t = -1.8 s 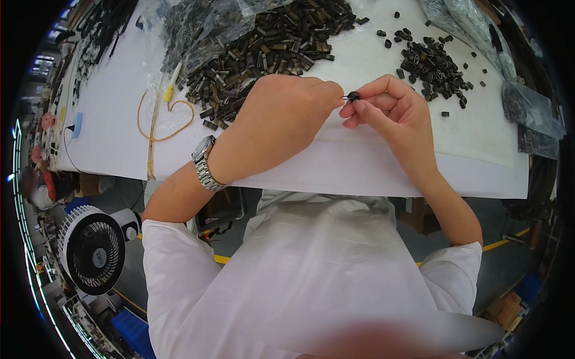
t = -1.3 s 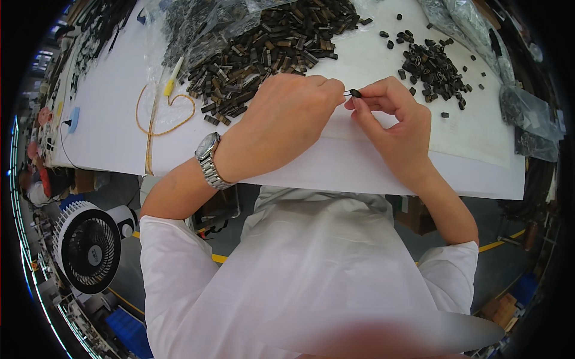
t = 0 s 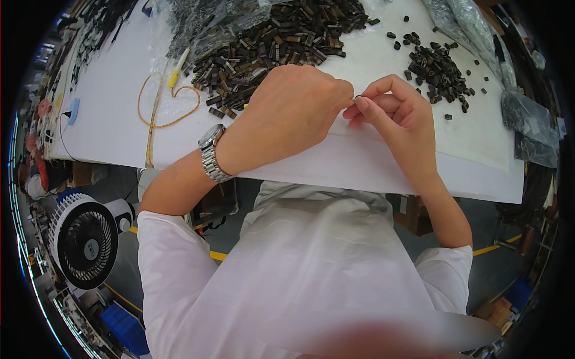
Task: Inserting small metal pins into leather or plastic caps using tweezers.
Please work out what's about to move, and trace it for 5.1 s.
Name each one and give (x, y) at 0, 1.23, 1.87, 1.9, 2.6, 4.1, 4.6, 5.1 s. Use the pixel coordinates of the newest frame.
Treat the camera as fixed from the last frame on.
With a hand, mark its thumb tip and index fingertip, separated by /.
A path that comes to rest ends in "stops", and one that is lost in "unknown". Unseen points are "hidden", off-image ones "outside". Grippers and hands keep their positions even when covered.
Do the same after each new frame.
metal tweezers: (353, 99) (342, 89) (350, 88) (350, 89) (343, 94) (340, 92) (349, 50) (349, 67)
small dark leather cap: (358, 97) (374, 102) (368, 114) (368, 115) (373, 112) (373, 112) (397, 115) (386, 106)
left hand: (342, 99)/(335, 104) (358, 106)/(353, 97) (363, 107)/(360, 109) (364, 108)/(360, 112) (363, 113)/(358, 108) (364, 108)/(366, 104) (377, 69)/(374, 69) (369, 83)/(364, 83)
right hand: (365, 101)/(365, 98) (374, 112)/(374, 105) (379, 115)/(364, 117) (380, 116)/(364, 119) (378, 119)/(373, 104) (374, 121)/(381, 102) (400, 116)/(388, 114) (399, 108)/(378, 101)

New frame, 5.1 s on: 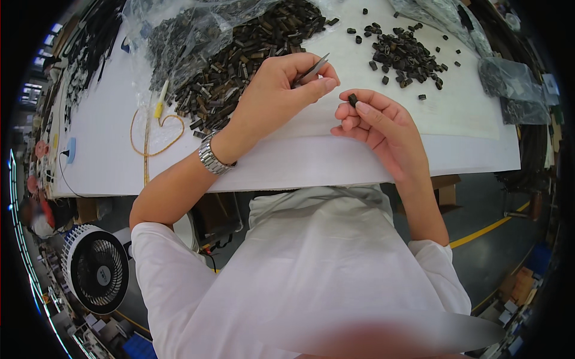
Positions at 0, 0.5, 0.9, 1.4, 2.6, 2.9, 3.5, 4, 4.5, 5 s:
metal tweezers: (311, 71) (339, 86) (347, 101) (346, 108) (350, 123) (340, 86) (271, 29) (281, 35) (276, 38) (280, 39)
small dark leather cap: (353, 100) (371, 91) (370, 94) (358, 107) (362, 125) (387, 87) hidden hidden hidden hidden
left hand: (332, 82)/(329, 83) (330, 88)/(334, 88) (340, 106)/(338, 115) (340, 109)/(333, 130) (336, 128)/(334, 122) (327, 94)/(323, 93) (283, 37)/(279, 42) (297, 46)/(296, 39) (294, 49)/(291, 42) (298, 52)/(298, 47)
right hand: (366, 99)/(345, 97) (377, 96)/(361, 92) (374, 100)/(363, 89) (359, 117)/(354, 97) (362, 130)/(356, 126) (385, 98)/(381, 86) (309, 57)/(315, 52) (314, 48)/(311, 49) (310, 48)/(305, 51) (312, 51)/(306, 56)

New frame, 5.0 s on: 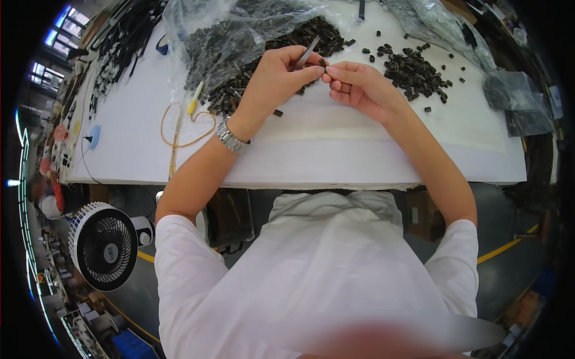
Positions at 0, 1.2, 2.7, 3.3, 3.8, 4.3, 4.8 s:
metal tweezers: (306, 55) (317, 63) (321, 71) (320, 53) (298, 49) (322, 72) (318, 63)
small dark leather cap: (323, 64) (320, 67) (340, 92) (331, 64) (339, 65) (332, 69) (332, 69)
left hand: (321, 67)/(321, 63) (319, 72)/(311, 70) (339, 98)/(333, 95) (330, 67)/(324, 67) (332, 65)/(334, 62) (325, 69)/(322, 63) (327, 71)/(321, 66)
right hand: (333, 67)/(328, 71) (328, 71)/(327, 72) (344, 97)/(345, 97) (335, 68)/(335, 64) (347, 68)/(340, 59) (336, 70)/(331, 64) (337, 72)/(331, 68)

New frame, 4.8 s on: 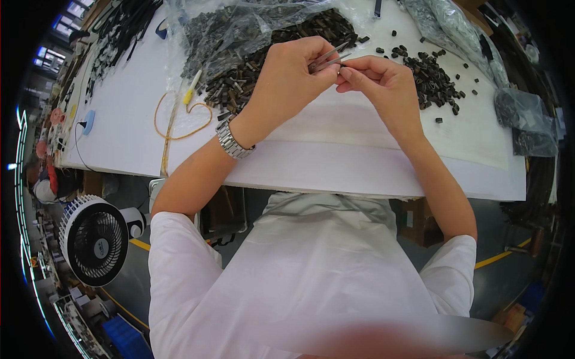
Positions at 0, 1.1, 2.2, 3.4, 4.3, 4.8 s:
metal tweezers: (327, 59) (347, 74) hidden (347, 122) (346, 105) (348, 108)
small dark leather cap: (341, 67) (370, 74) (359, 83) (360, 125) (362, 107) (360, 112)
left hand: (336, 68)/(330, 63) (341, 80)/(343, 67) (330, 97)/(341, 89) (337, 123)/(333, 129) (343, 110)/(342, 111) (344, 109)/(336, 131)
right hand: (347, 71)/(340, 66) (375, 78)/(370, 75) (356, 91)/(365, 89) (362, 119)/(344, 101) (362, 115)/(361, 115) (358, 123)/(353, 112)

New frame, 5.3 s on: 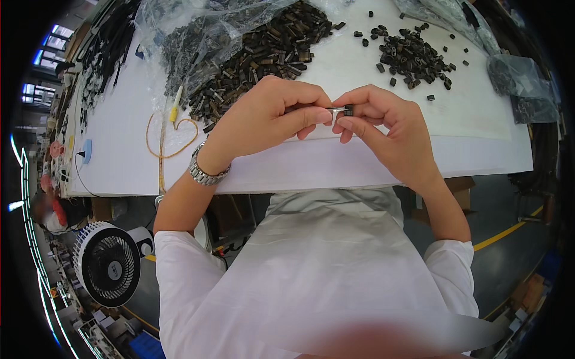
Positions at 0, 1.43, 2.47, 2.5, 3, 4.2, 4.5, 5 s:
metal tweezers: (333, 109) (335, 122) (338, 127) (338, 128) (353, 127) (309, 56) (315, 52) (322, 51)
small dark leather cap: (349, 110) (354, 121) (356, 129) (355, 130) (360, 126) hidden hidden hidden
left hand: (329, 115)/(327, 124) (334, 126)/(337, 118) (331, 134)/(331, 133) (330, 135)/(330, 135) (343, 130)/(342, 131) (305, 60)/(296, 54) (307, 56)/(304, 49) (314, 51)/(309, 48)
right hand: (347, 122)/(337, 108) (363, 125)/(349, 112) (369, 135)/(355, 121) (369, 135)/(356, 121) (366, 130)/(348, 117) (348, 67)/(345, 61) (344, 72)/(339, 65) (344, 71)/(339, 64)

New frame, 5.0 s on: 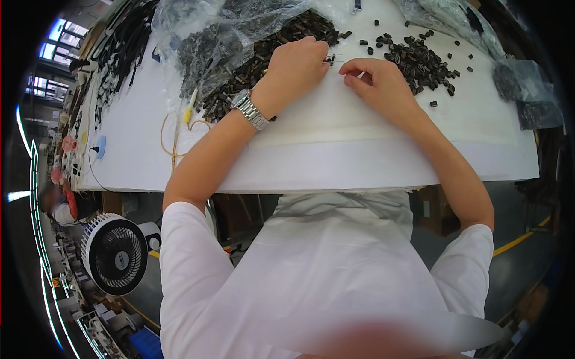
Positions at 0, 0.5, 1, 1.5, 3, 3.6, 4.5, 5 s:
metal tweezers: (330, 59) (315, 61) (314, 66) (316, 68) (338, 80) (345, 93) (323, 79) (325, 59)
small dark leather cap: hidden (338, 74) (339, 81) (339, 86) hidden hidden (347, 101) hidden
left hand: (322, 59)/(318, 56) (330, 71)/(332, 73) (335, 75)/(338, 81) (335, 83)/(337, 86) (335, 76)/(327, 74) (337, 86)/(330, 77) (346, 105)/(339, 102) (337, 68)/(328, 72)
right hand: (351, 78)/(346, 72) (347, 65)/(335, 64) (348, 68)/(340, 72) (343, 74)/(337, 74) (345, 61)/(338, 66) (343, 73)/(339, 75) (353, 102)/(351, 101) (340, 73)/(341, 72)

